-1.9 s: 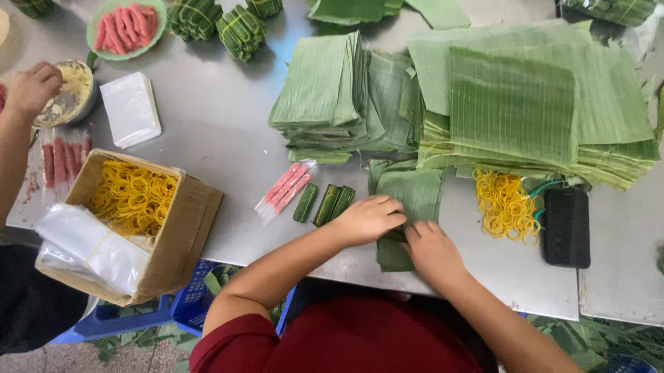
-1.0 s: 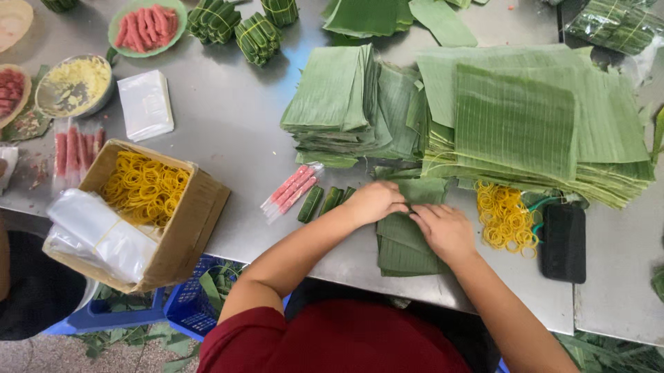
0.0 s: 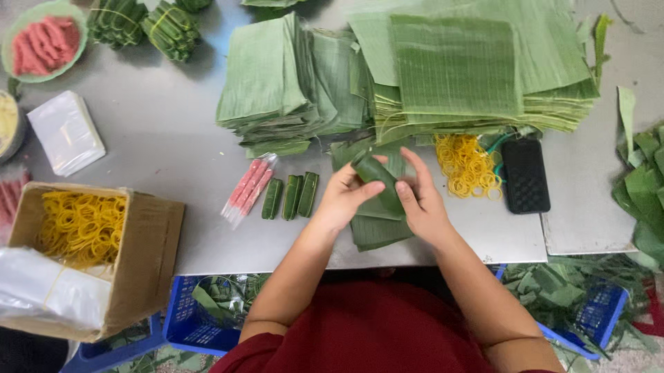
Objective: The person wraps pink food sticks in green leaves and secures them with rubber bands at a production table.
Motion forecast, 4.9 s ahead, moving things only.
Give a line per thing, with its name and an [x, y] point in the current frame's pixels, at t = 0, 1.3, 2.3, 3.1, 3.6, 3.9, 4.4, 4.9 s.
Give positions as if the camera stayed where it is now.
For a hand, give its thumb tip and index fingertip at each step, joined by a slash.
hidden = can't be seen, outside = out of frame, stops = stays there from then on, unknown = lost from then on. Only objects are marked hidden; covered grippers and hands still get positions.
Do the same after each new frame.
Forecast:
green leaf-wrapped roll: [378, 181] [391, 260] [411, 250] [419, 224] [392, 216] [383, 218] [385, 211] [373, 221]
yellow rubber band: hidden hidden hidden [508, 197] [404, 215] [395, 217] [379, 213] [370, 224]
left hand: [383, 187]/[383, 163] [393, 264]/[406, 225] [395, 268]/[413, 223] [417, 259]/[409, 196] [391, 245]/[385, 191] [377, 246]/[391, 196] [381, 241]/[377, 182] [393, 240]/[347, 195]
right hand: [399, 188]/[405, 158] [389, 272]/[385, 246] [415, 233]/[406, 230] [508, 201]/[512, 203] [408, 219]/[408, 223] [401, 223]/[406, 224] [391, 249]/[397, 249] [437, 221]/[404, 205]

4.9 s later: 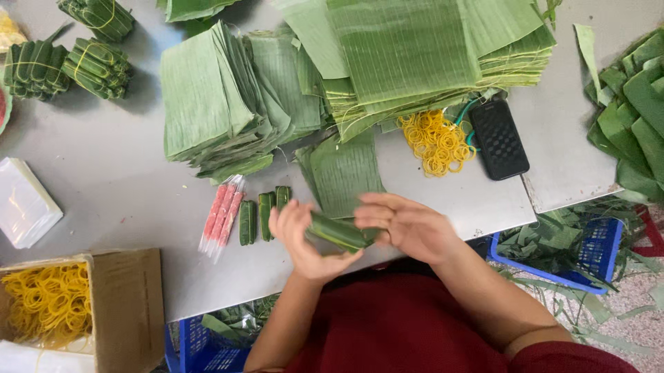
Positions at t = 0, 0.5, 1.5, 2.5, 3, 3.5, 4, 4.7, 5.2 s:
green leaf-wrapped roll: [336, 232] [364, 222] hidden [261, 214] stops
large dark green banana leaf sheet: [409, 47] [409, 47] [397, 57] [412, 92] [400, 65] stops
green banana leaf wrapper: hidden hidden hidden [241, 170] [230, 188] [348, 260] [369, 235] [351, 184] [355, 189]
pink food stick in plastic: [214, 211] [214, 211] [214, 211] [214, 211] [214, 211] [214, 211] [214, 211] [223, 203] [312, 209]
yellow rubber band: [334, 236] [358, 224] hidden hidden hidden hidden hidden hidden hidden
left hand: [362, 246]/[303, 212] [388, 254]/[347, 190] [281, 228]/[268, 200] [253, 192]/[272, 185] [288, 208]/[288, 199] [349, 217]/[366, 216] [365, 242]/[355, 224] [218, 214]/[202, 209] [318, 215]/[310, 194]
right hand: [403, 215]/[369, 202] [378, 248]/[358, 223] [437, 95]/[433, 106] [430, 126]/[428, 114] [453, 110]/[426, 112] [380, 304]/[347, 271] [377, 235]/[371, 227] [364, 218]/[343, 208] [363, 210]/[353, 198]

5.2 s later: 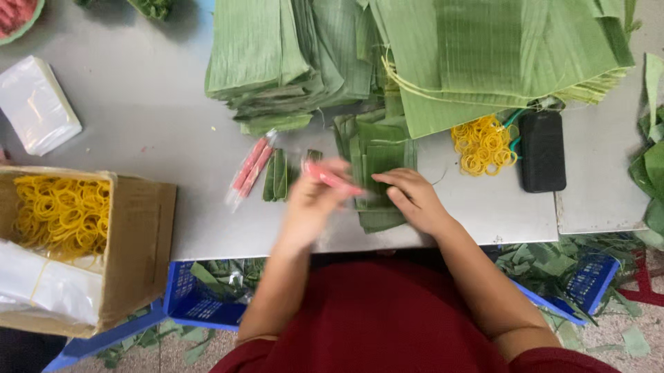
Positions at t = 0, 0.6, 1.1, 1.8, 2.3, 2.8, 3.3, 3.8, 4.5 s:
green banana leaf wrapper: [385, 169] [387, 168] [387, 168] [385, 164] [382, 164] [380, 149] [383, 176] [379, 177] [379, 163]
pink food stick in plastic: [334, 180] [381, 185] [377, 182] hidden hidden hidden hidden hidden hidden
left hand: [344, 187]/[340, 164] [359, 188]/[362, 175] [356, 179]/[347, 185] [377, 186]/[374, 173] [376, 182]/[373, 172] [374, 158]/[370, 152] [373, 196]/[378, 188] [372, 187]/[373, 171] [378, 167]/[373, 155]
right hand: [387, 191]/[378, 178] [409, 177]/[403, 194] [398, 180]/[401, 194] [391, 177]/[391, 170] [386, 183]/[387, 170] [385, 166]/[384, 155] [388, 187]/[384, 169] [382, 187]/[383, 170] [387, 173]/[384, 156]

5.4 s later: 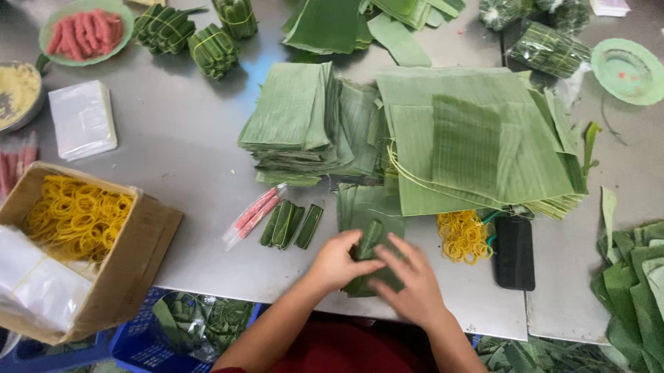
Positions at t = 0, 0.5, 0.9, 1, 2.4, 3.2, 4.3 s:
green banana leaf wrapper: [368, 241] [406, 272] [415, 280] [415, 284] [415, 274] [394, 261] [373, 250]
yellow rubber band: hidden hidden hidden hidden [467, 244] [451, 251] [376, 241]
left hand: [379, 264]/[371, 243] [387, 302]/[394, 237] [401, 284]/[404, 250] [398, 282]/[408, 259] [405, 306]/[398, 243] [403, 296]/[397, 233] [380, 267]/[380, 224]
right hand: [374, 284]/[380, 249] [397, 301]/[404, 245] [403, 295]/[401, 262] [396, 293]/[398, 268] [460, 244]/[468, 242] [457, 254]/[453, 250] [390, 266]/[388, 258]

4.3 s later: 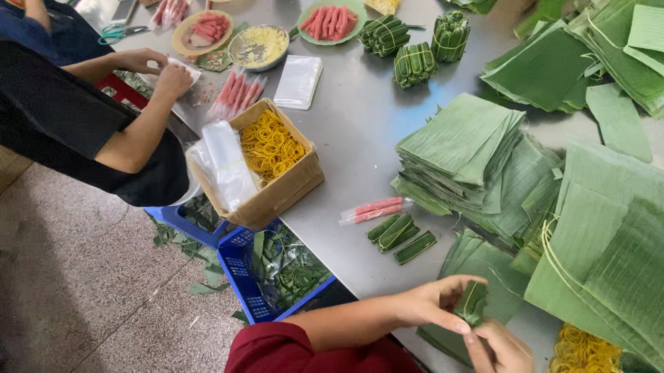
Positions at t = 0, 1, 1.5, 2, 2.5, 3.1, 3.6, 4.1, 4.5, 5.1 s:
large dark green banana leaf sheet: [635, 264] [635, 264] [635, 264] outside outside [518, 254] [471, 206] [593, 204] [591, 331] outside
green banana leaf wrapper: [472, 303] [498, 332] outside [401, 241] [394, 232] stops
yellow rubber band: [470, 299] [492, 325] hidden hidden hidden hidden hidden hidden hidden hidden
left hand: [464, 324]/[483, 288] [495, 370]/[524, 295] outside [402, 268]/[423, 243] [469, 287]/[472, 268] [500, 287]/[510, 278] [490, 238]/[518, 243] [594, 234]/[578, 213] [522, 355]/[540, 351] [467, 370]/[467, 364]
right hand: [469, 333]/[472, 325] [496, 360]/[492, 323] outside outside outside [515, 340]/[521, 330] outside outside outside [462, 354]/[480, 353]

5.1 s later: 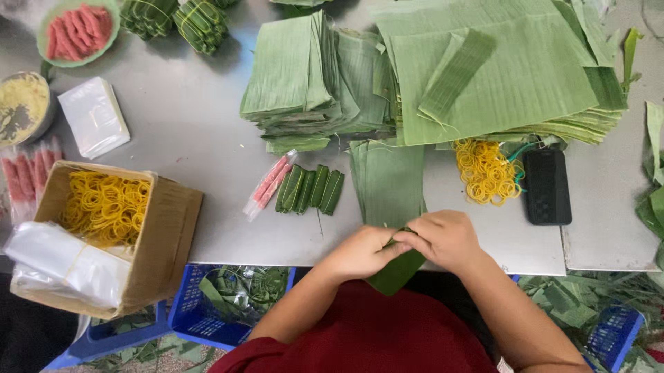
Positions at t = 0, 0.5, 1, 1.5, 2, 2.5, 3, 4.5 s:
large dark green banana leaf sheet: [396, 264] [384, 181] [388, 188] [388, 190] [392, 181] [391, 178] [395, 177] [394, 189]
pink food stick in plastic: [268, 181] [270, 164] [320, 187] [389, 204] [389, 203] hidden hidden hidden
left hand: [407, 249]/[406, 243] [262, 171]/[255, 166] [321, 199]/[320, 178] [370, 201]/[367, 205] [382, 227]/[384, 208] [382, 201]/[379, 190] [346, 257]/[335, 260] [380, 225]/[376, 211]
right hand: [398, 239]/[409, 226] [386, 213]/[372, 197] [387, 207]/[381, 192] [413, 205]/[417, 217] [398, 224]/[395, 205] [393, 205]/[394, 193] [398, 199]/[394, 184] [412, 238]/[393, 196]

